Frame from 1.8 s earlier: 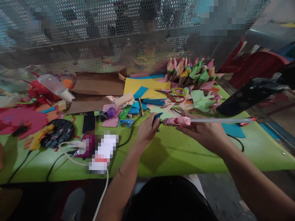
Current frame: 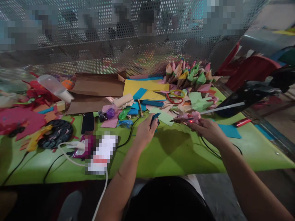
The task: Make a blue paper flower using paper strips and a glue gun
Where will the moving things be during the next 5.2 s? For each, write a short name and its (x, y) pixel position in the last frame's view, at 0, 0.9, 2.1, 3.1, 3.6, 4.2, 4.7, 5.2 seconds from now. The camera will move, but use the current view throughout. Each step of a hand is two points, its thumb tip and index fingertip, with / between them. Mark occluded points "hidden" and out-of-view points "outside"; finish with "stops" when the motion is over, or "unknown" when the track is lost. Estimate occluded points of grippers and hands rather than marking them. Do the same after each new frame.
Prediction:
blue paper flower: (155, 118) (151, 119) (152, 119) (153, 119) (150, 122) (152, 126) stops
left hand: (156, 119)/(157, 119) (152, 117)/(152, 114) (153, 118)/(153, 116) (155, 117)/(154, 114) (153, 121)/(152, 115) (155, 127)/(153, 121) (155, 128)/(154, 122) (157, 129)/(154, 123)

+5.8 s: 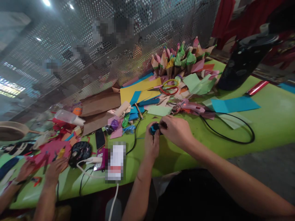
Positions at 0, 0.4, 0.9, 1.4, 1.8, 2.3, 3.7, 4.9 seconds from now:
left hand: (157, 129)/(156, 123) (159, 131)/(157, 123) (157, 129)/(156, 123) (156, 129)/(155, 123) (157, 130)/(156, 124) (158, 131)/(157, 123) (158, 131)/(156, 123) (148, 128)/(154, 123)
right hand: (163, 126)/(161, 127) (164, 125)/(162, 126) (162, 123)/(162, 125) (161, 126)/(162, 129) (162, 128)/(162, 131) (164, 128)/(162, 130) (163, 125)/(161, 127) (158, 129)/(153, 130)

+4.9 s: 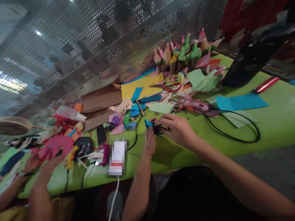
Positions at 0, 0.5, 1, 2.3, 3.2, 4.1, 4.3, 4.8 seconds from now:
blue paper flower: (152, 126) (153, 126) (154, 126) (152, 125) (159, 133) (164, 122) (164, 121) (164, 124)
left hand: (149, 126)/(156, 120) (153, 124)/(156, 121) (155, 127)/(156, 120) (160, 130)/(153, 121) (159, 131)/(155, 126) (158, 124)/(157, 115) (156, 122)/(157, 115) (156, 124)/(158, 117)
right hand: (159, 127)/(154, 127) (159, 124)/(154, 125) (160, 124)/(156, 126) (164, 124)/(159, 122) (164, 131)/(163, 129) (167, 116)/(165, 118) (164, 115)/(165, 116) (160, 116)/(163, 120)

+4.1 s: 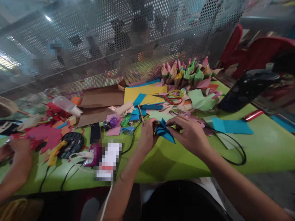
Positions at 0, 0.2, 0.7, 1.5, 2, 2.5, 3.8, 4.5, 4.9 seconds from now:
pink hot glue gun: (193, 118) (193, 118) (193, 118) (193, 118) (193, 118) (190, 119) (192, 133) (187, 148) (191, 149)
blue paper flower: (164, 131) (163, 130) (163, 133) (160, 134) (160, 135) (160, 135) (159, 135) (164, 144) (165, 147)
left hand: (156, 133)/(158, 123) (155, 130)/(158, 123) (154, 132)/(157, 125) (155, 131)/(157, 126) (157, 132)/(158, 129) (157, 132)/(157, 132) (159, 134)/(158, 134) (161, 140)/(162, 139) (163, 145)/(162, 140)
right hand: (168, 126)/(166, 128) (165, 125)/(166, 126) (162, 125)/(163, 129) (162, 128)/(157, 126) (164, 132)/(155, 130) (192, 123)/(193, 117) (183, 141)/(182, 137) (188, 146)/(189, 147) (193, 144)/(193, 147)

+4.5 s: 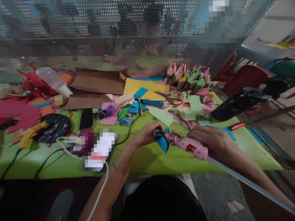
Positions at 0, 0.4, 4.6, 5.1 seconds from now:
pink hot glue gun: (187, 144) (190, 146) (192, 126) (190, 125)
blue paper flower: (162, 139) (163, 142) hidden (151, 116)
right hand: (189, 143)/(189, 144) (193, 142)/(191, 144) (186, 135)/(178, 132) (184, 132)/(179, 130)

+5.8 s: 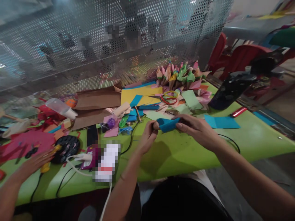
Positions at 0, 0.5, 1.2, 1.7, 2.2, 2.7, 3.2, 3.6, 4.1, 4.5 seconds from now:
blue paper flower: (166, 125) (166, 126) (167, 126) (164, 128) (162, 131) (162, 133) (160, 135) stops
left hand: (156, 131)/(158, 123) (157, 132)/(160, 124) (159, 132)/(161, 123) (158, 127)/(163, 129) (158, 130)/(158, 129) (158, 131)/(157, 128) stops
right hand: (175, 123)/(173, 123) (173, 124)/(173, 124) (172, 125)/(176, 130) (167, 130)/(165, 133) (165, 136)/(161, 131) (170, 133)/(168, 130) (167, 130)/(165, 129) (166, 129)/(166, 131) stops

